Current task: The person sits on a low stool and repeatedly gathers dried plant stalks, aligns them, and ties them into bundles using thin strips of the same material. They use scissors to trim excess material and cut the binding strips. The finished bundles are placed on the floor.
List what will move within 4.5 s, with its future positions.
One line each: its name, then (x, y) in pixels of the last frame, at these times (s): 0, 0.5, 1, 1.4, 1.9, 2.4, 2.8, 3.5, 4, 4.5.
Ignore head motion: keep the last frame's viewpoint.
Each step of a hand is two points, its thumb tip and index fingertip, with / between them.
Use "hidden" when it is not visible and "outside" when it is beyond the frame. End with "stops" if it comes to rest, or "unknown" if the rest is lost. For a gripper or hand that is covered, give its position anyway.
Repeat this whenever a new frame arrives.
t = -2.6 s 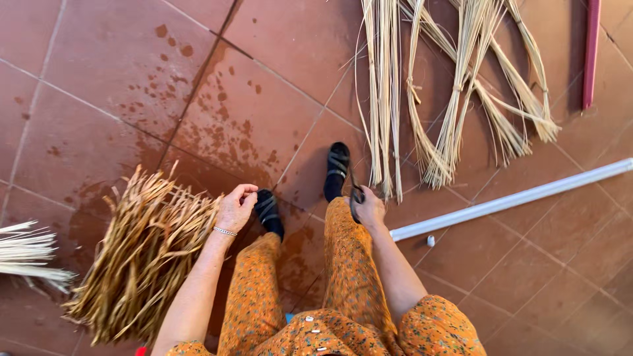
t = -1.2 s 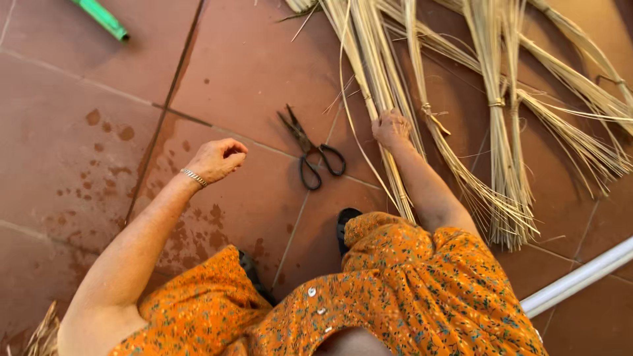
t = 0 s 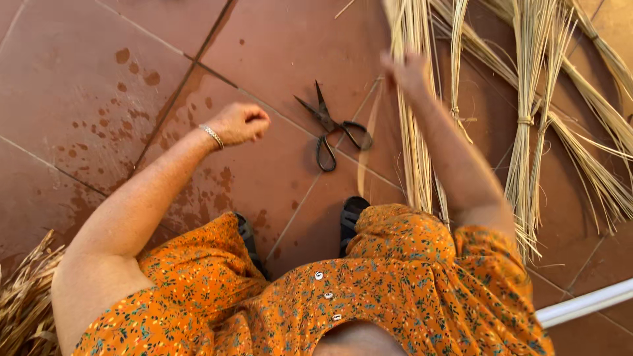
bundle of pale dried stalks: (408, 69) (270, 21) (247, 64) (226, 55) (152, 61) (173, 97) (186, 91) (187, 80) (187, 93) (165, 84)
pale binding strip: (374, 114) (245, 82) (203, 80) (219, 79) (268, 73) (224, 40) (240, 30) outside outside (295, 21)
left hand: (269, 122)/(268, 124) (240, 84)/(245, 82) (200, 80)/(207, 83) (216, 80)/(212, 84) (187, 81)/(182, 81) (209, 88)/(212, 89) (216, 110)/(217, 84) (174, 113)/(186, 134) (170, 126)/(181, 150) (164, 109)/(180, 133)
right hand: (375, 46)/(382, 57) outside (244, 34)/(245, 23) (226, 28)/outside (204, 66)/(185, 36) (204, 43)/(201, 51) (214, 40)/(207, 43) outside outside outside/(276, 0)

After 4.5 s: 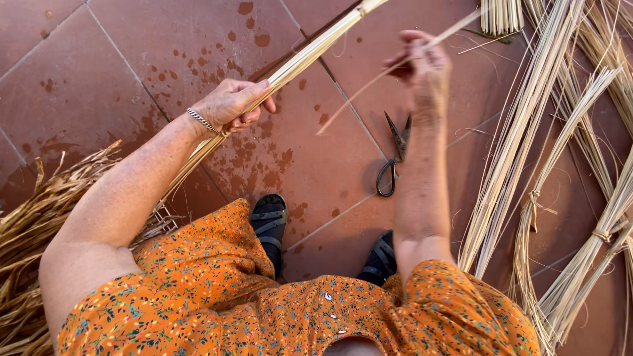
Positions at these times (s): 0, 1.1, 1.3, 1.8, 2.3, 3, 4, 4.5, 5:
bundle of pale dried stalks: (287, 72) (301, 66) (308, 58) (276, 47) (306, 71) (281, 41) (287, 28) (302, 61) (297, 50)
pale binding strip: (410, 56) (352, 80) (348, 77) (405, 55) (431, 27) (392, 72) (362, 107) (416, 48) (355, 61)
left hand: (266, 87)/(267, 112) (285, 69)/(301, 77) (285, 78)/(289, 69) (260, 72)/(262, 81) (287, 93)/(290, 100) (277, 61)/(276, 73) (277, 50)/(276, 58) (292, 87)/(287, 100) (293, 76)/(289, 90)
right hand: (421, 37)/(407, 35) (351, 37)/(339, 45) (351, 16)/(342, 27) (466, 3)/(428, 12) (504, 17)/(464, 4) (409, 13)/(391, 30) (361, 59)/(342, 66) (439, 37)/(403, 36) (334, 44)/(322, 57)

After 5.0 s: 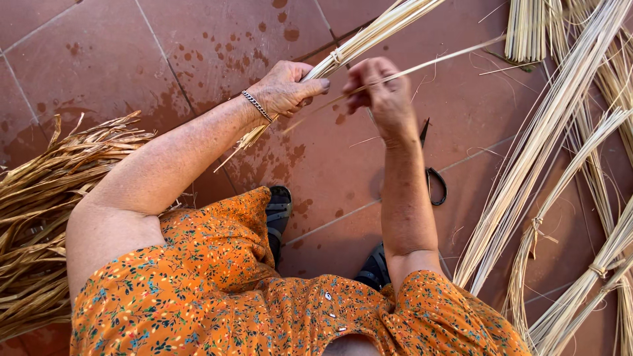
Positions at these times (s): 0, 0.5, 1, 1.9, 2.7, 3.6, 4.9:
bundle of pale dried stalks: (336, 57) (338, 68) (339, 72) (346, 73) (344, 80) (282, 94) (310, 76)
pale binding strip: (391, 77) (471, 48) (448, 40) (389, 52) (396, 54) hidden hidden
left hand: (327, 81)/(321, 94) (321, 79)/(323, 94) (320, 83)/(323, 96) (323, 85)/(324, 103) (324, 93)/(330, 106) (338, 39)/(333, 51) (229, 115)/(227, 109)
right hand: (374, 58)/(359, 68) (464, 30)/(460, 28) (431, 30)/(435, 26) (371, 53)/(371, 48) (408, 29)/(402, 35) (259, 156)/(246, 153) (329, 59)/(332, 48)

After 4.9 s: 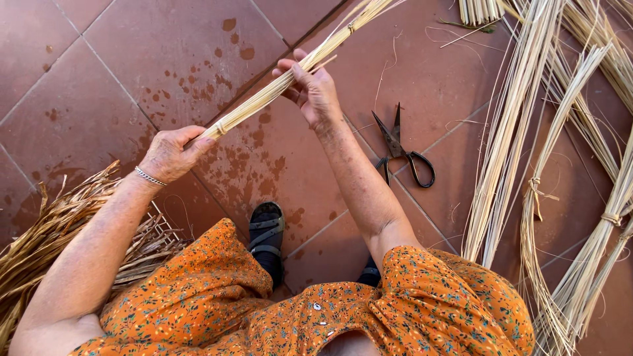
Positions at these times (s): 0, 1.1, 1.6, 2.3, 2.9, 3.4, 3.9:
bundle of pale dried stalks: (282, 84) (238, 100) (183, 77) (240, 84) (278, 91) (251, 72) (260, 45)
left hand: (212, 141)/(210, 135) (190, 128)/(189, 119) (128, 112)/(132, 109) (205, 98)/(187, 42) (265, 102)/(265, 95) (245, 86)/(244, 97) (248, 55)/(246, 68)
right hand: (296, 63)/(298, 51) (379, 20)/(354, 16) unknown

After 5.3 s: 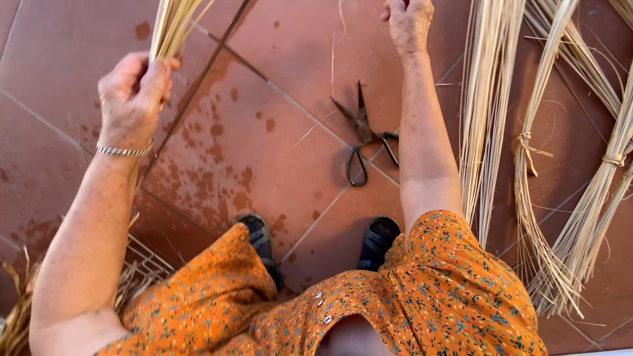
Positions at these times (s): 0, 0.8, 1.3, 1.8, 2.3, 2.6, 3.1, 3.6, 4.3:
bundle of pale dried stalks: (161, 54) (244, 35) (237, 36) (255, 55) (231, 57) (215, 44) (233, 37) (248, 32) (245, 23)
hair-thin pale fibre: hidden (260, 64) (257, 83) (253, 83) (248, 92) (239, 80) (241, 52) (260, 65) (303, 22)
left hand: (163, 62)/(174, 68) (242, 39)/(250, 29) (229, 43)/(239, 37) (243, 69)/(248, 60) (219, 63)/(229, 67) (203, 53)/(215, 59) (221, 44)/(234, 40) (237, 44)/(246, 28) (240, 32)/(246, 31)

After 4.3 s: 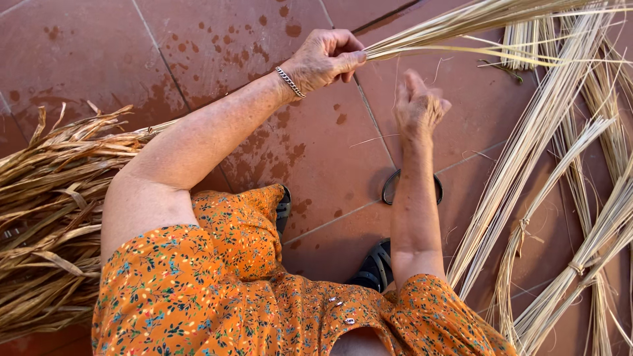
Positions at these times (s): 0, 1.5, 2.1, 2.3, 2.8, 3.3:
bundle of pale dried stalks: (371, 52) (355, 26) (375, 9) (378, 11) (406, 21) (422, 54)
brown dried binding strip: hidden hidden hidden (139, 88) (255, 13) (368, 94)
left hand: (366, 57)/(365, 58) (136, 109)/(123, 109) (137, 106)/(130, 100) (133, 103)/(126, 95) (258, 15)/(258, 19) (416, 37)/(413, 33)
right hand: (402, 69)/(411, 64) (460, 8)/(451, 16) outside outside outside/(452, 6) (431, 47)/(421, 42)

